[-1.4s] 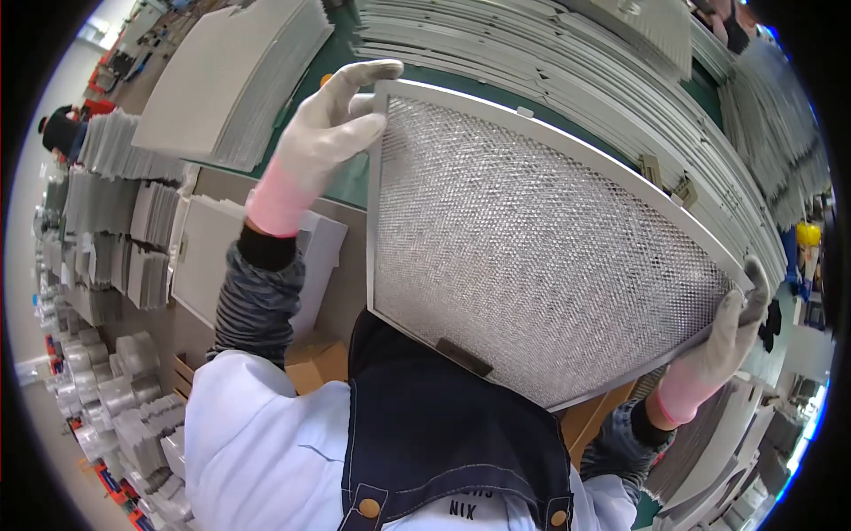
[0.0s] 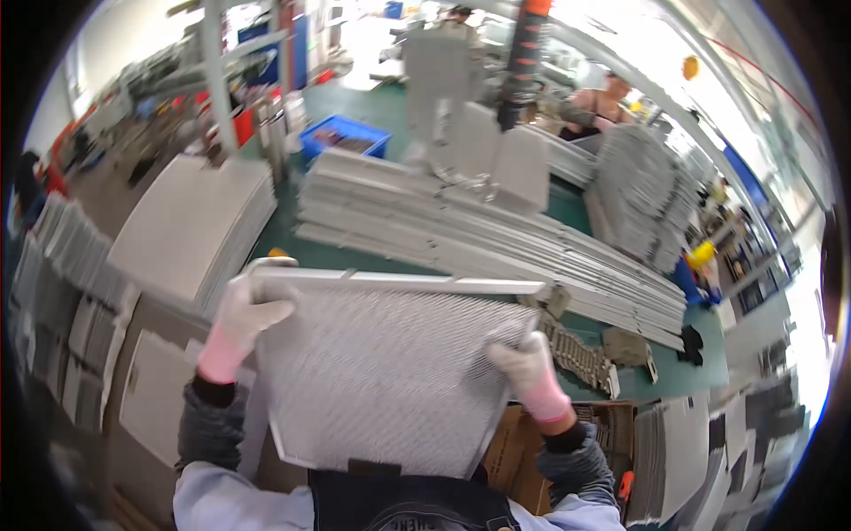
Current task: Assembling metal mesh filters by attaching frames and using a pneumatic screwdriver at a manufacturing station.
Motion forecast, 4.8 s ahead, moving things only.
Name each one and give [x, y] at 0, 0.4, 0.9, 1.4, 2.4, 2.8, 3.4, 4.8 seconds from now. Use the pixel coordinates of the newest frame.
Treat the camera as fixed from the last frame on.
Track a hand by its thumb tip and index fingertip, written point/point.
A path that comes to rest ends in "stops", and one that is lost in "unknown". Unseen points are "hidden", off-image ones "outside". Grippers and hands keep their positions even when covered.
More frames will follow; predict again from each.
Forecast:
framed metal mesh filter: [386, 372] [416, 384] [422, 381] [424, 373] [414, 383] [456, 363] [444, 324] [384, 380]
left hand: [291, 304]/[294, 266] [435, 340]/[470, 312] [430, 333]/[433, 319] [480, 332]/[490, 311] [488, 344]/[463, 316] [329, 296]/[332, 282] [374, 387]/[383, 379] [318, 397]/[308, 382]
right hand: [487, 347]/[483, 344] [494, 367]/[489, 346] [507, 353]/[527, 324] [530, 327]/[539, 306] [527, 325]/[529, 321] [598, 347]/[582, 343] [605, 339]/[598, 328] [515, 414]/[507, 415]

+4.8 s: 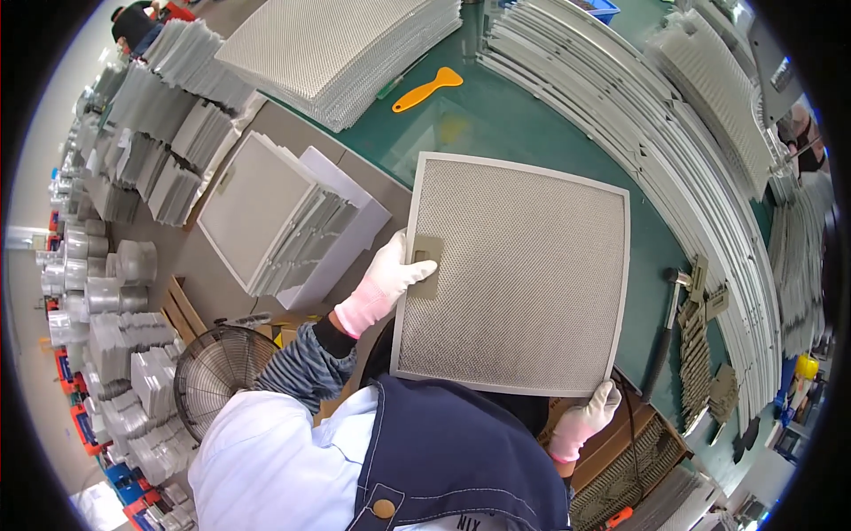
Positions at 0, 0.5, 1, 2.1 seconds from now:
framed metal mesh filter: [516, 272] [514, 266] [516, 263] [600, 326]
left hand: [432, 259]/[427, 235] [429, 247]/[437, 248] [437, 248]/[447, 252] [407, 373]/[427, 363]
right hand: [613, 386]/[605, 381] [476, 320]/[464, 280] [460, 313]/[446, 272] [738, 317]/[738, 304]

